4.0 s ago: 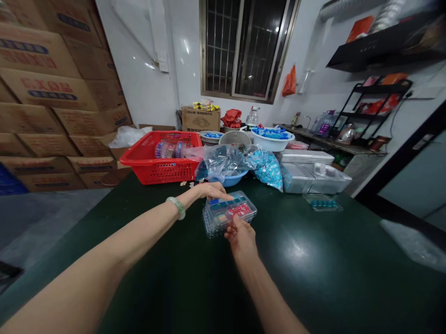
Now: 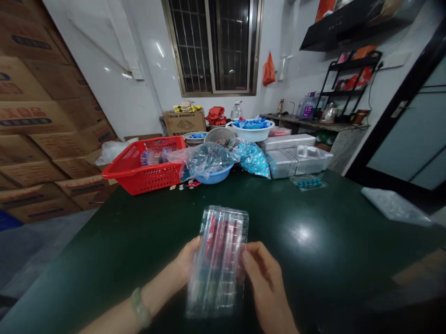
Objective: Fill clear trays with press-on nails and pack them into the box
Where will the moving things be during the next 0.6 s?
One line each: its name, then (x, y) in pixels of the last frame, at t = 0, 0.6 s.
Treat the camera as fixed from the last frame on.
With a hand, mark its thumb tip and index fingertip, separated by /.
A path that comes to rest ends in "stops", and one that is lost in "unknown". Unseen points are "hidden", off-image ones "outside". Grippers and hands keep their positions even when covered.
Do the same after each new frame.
right hand: (247, 250)/(239, 257) (238, 250)/(242, 255)

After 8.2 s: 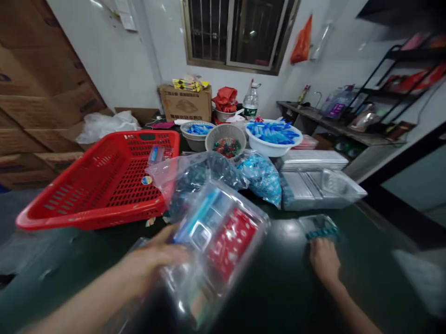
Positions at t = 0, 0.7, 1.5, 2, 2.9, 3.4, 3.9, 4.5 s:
stack of clear trays with blue pens and red packets: hidden (240, 270) (246, 284) (242, 293) stops
clear tray with a row of teal pieces: (320, 229) (310, 302) (317, 321) outside outside hidden outside outside
single clear tray with blue pen and red packet: hidden hidden (247, 247) outside stops
right hand: (311, 243)/(312, 247) outside outside outside unknown

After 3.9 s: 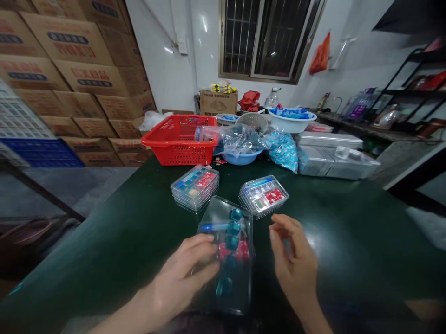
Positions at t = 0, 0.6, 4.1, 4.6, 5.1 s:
clear tray with a row of teal pieces: (225, 255) (228, 264) hidden (146, 222) (146, 222)
small teal piece: hidden (239, 238) (189, 167) (178, 184) (165, 205)
left hand: (208, 267)/(222, 264) (211, 280)/(227, 274) unknown
right hand: (272, 235)/(272, 220) (242, 232)/(246, 239) (187, 169)/(190, 170) (145, 236)/(148, 239) (147, 279)/(149, 279)

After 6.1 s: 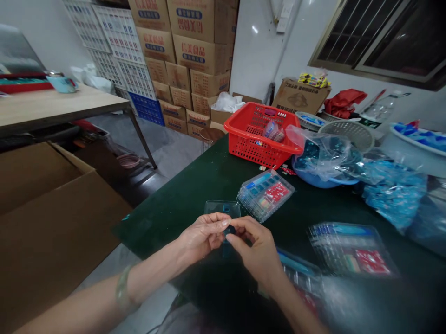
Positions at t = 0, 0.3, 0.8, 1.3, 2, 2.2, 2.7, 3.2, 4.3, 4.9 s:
clear tray with a row of teal pieces: (222, 212) (222, 212) (222, 212) (217, 227) (227, 228) (228, 240) (227, 285) outside outside (325, 302)
small teal piece: (229, 229) (229, 216) (226, 215) hidden hidden hidden hidden hidden hidden hidden
left hand: (230, 222)/(230, 222) (225, 209)/(226, 210) (211, 213)/(210, 209) (206, 216)/(210, 211) (204, 229)/(205, 224) (202, 230)/(203, 224) (192, 257)/(211, 248) (222, 286)/(241, 294) (283, 302)/(308, 299) (290, 269)/(280, 266)
right hand: (231, 234)/(227, 228) (233, 220)/(232, 216) (228, 215)/(227, 214) (233, 214)/(227, 210) (221, 262)/(217, 261) (218, 271)/(218, 280) (230, 320)/(221, 314) outside/(322, 312) outside (349, 284)/(348, 268)

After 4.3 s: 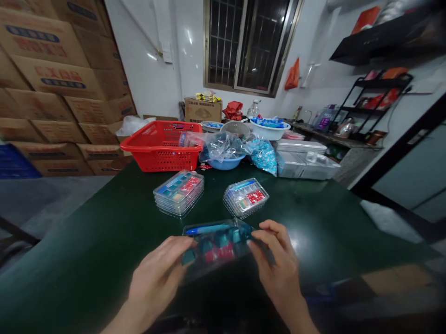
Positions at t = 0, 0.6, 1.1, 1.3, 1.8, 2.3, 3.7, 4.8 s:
clear tray with a row of teal pieces: (217, 247) (209, 237) (209, 240) (210, 241) (211, 241) (220, 236) (175, 195) (178, 189)
single clear tray with blue pen and red packet: (215, 245) (215, 245) (215, 245) (215, 245) (212, 246) (220, 241) (178, 198) (180, 190)
left hand: (183, 258)/(190, 240) (191, 234)/(192, 239) (191, 231)/(184, 223) (192, 232)/(186, 221) (202, 239)/(198, 220) (215, 266)/(221, 222) (174, 184)/(178, 184) (177, 181)/(178, 190)
right hand: (258, 243)/(253, 237) (233, 220)/(235, 211) (231, 224)/(232, 218) (232, 226)/(233, 219) (232, 226)/(234, 219) (237, 226)/(235, 222) (200, 182)/(201, 181) (194, 183)/(195, 192)

